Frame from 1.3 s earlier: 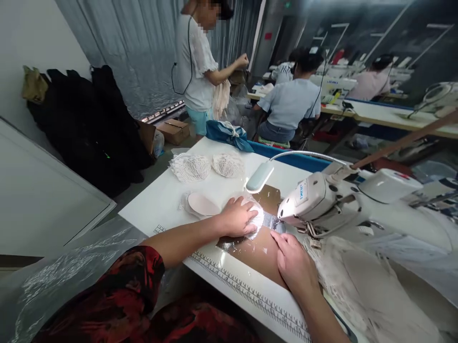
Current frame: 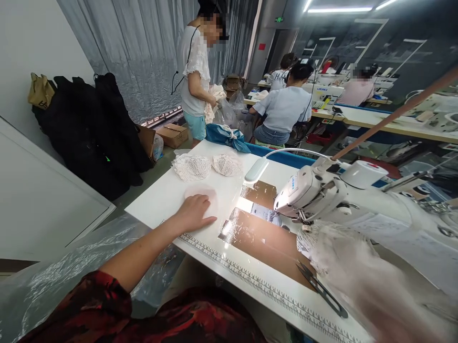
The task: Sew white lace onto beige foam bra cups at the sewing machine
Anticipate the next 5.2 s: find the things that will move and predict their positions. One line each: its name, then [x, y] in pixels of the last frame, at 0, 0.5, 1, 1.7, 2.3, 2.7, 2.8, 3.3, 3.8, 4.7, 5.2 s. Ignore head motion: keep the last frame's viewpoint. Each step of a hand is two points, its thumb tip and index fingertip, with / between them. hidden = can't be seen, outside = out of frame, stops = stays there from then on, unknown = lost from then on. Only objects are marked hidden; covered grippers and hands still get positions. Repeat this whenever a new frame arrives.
beige foam bra cup: [201, 200] [195, 194] stops
white lace cup piece: hidden [257, 249] [252, 267] [255, 256] [257, 263] [258, 260] [254, 258] [255, 251] [257, 260] [250, 272] [250, 272]
left hand: [219, 220]/[214, 208] [231, 235]/[231, 240] [244, 254]/[247, 219] [252, 247]/[246, 254] [251, 239]/[243, 247] [253, 256]/[249, 243] [247, 257]/[248, 242] [250, 252]/[258, 247] [236, 253]/[241, 233] [257, 249]/[249, 258] [263, 248]/[255, 252]

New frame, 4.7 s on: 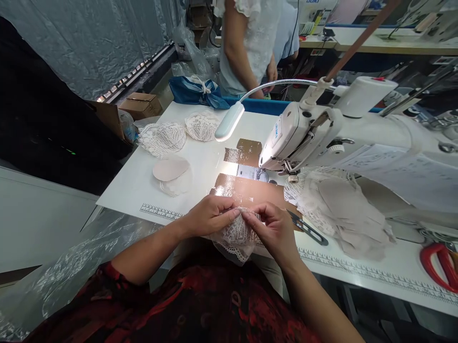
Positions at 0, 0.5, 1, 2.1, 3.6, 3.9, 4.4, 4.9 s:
white lace cup piece: [236, 235] [236, 235] hidden [242, 177] [245, 208] [242, 204] [241, 197] [243, 192]
left hand: [240, 213]/[235, 222] [247, 210]/[240, 215] [233, 165]/[228, 173] [257, 182]/[259, 180] [255, 208]/[258, 197] [253, 202]/[256, 187] [252, 191]/[258, 177] [249, 190]/[256, 184]
right hand: [243, 213]/[247, 217] [247, 212]/[250, 216] [278, 200]/[274, 197] [267, 193]/[256, 182] [268, 191]/[258, 185] [267, 195]/[255, 188] [267, 189]/[257, 183] [270, 190]/[260, 185]

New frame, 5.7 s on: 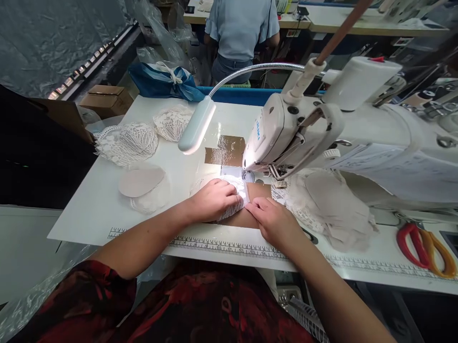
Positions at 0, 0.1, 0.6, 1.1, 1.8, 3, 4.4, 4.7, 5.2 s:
white lace cup piece: [223, 196] [223, 196] [221, 194] [220, 193] [220, 194] [219, 173] [223, 187] stops
left hand: [232, 202]/[239, 201] [233, 205]/[242, 203] [234, 207]/[244, 206] [235, 208]/[245, 204] [230, 204]/[241, 196] [233, 182]/[243, 180] [236, 194]/[241, 188] stops
right hand: [261, 214]/[246, 210] [262, 215]/[246, 209] [262, 214]/[245, 206] [260, 213]/[244, 202] [260, 212]/[245, 206] [256, 194]/[242, 184] [253, 194]/[241, 185] [254, 193]/[243, 184] [246, 202]/[238, 200]

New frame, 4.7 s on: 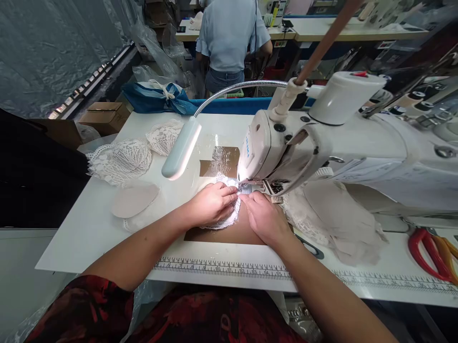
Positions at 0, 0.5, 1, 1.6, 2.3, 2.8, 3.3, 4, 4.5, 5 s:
white lace cup piece: [220, 202] [219, 200] [219, 198] [219, 186] [217, 185] [218, 187] [217, 187] stops
left hand: [234, 207]/[239, 198] [233, 207]/[238, 200] [235, 207]/[239, 197] [234, 198]/[239, 191] [232, 208]/[238, 203] [235, 208]/[240, 200] [233, 206]/[237, 200] [233, 203]/[239, 198] [234, 200]/[238, 194] [233, 207]/[239, 203]
right hand: [252, 206]/[240, 197] [244, 217]/[236, 215] [249, 207]/[239, 198] [248, 204]/[238, 196] [249, 206]/[238, 197] [250, 204]/[239, 195] [252, 205]/[240, 197] [250, 207]/[238, 201] [251, 205]/[240, 193] [250, 205]/[237, 199]

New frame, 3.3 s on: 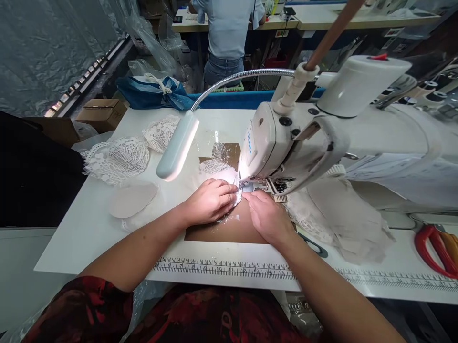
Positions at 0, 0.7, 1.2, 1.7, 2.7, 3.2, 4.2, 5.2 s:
white lace cup piece: [218, 185] [218, 184] [218, 182] [218, 181] [214, 175] [201, 180] [225, 233] [221, 220]
left hand: [234, 204]/[238, 198] [234, 202]/[240, 196] [235, 198]/[238, 192] [233, 205]/[240, 201] [231, 191]/[236, 185] [220, 181]/[225, 173] [221, 219]/[228, 195] [236, 213]/[239, 193]
right hand: [253, 203]/[241, 195] [251, 205]/[239, 199] [252, 203]/[241, 191] [251, 203]/[238, 197] [253, 202]/[240, 195] [249, 203]/[241, 196] [249, 212]/[244, 214] [245, 207]/[242, 195]

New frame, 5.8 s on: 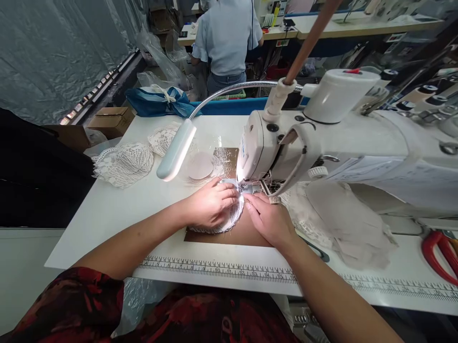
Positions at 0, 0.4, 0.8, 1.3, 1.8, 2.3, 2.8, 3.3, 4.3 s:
white lace cup piece: [220, 207] [217, 207] [216, 206] [218, 202] [219, 201] [220, 200] [222, 196] [220, 191] [220, 189]
left hand: [230, 213]/[239, 203] [233, 218]/[238, 205] [230, 211]/[237, 199] [232, 211]/[241, 203] [232, 208]/[241, 198] [231, 204]/[240, 197] [233, 201]/[240, 194] [230, 196]/[235, 187] [232, 208]/[240, 198]

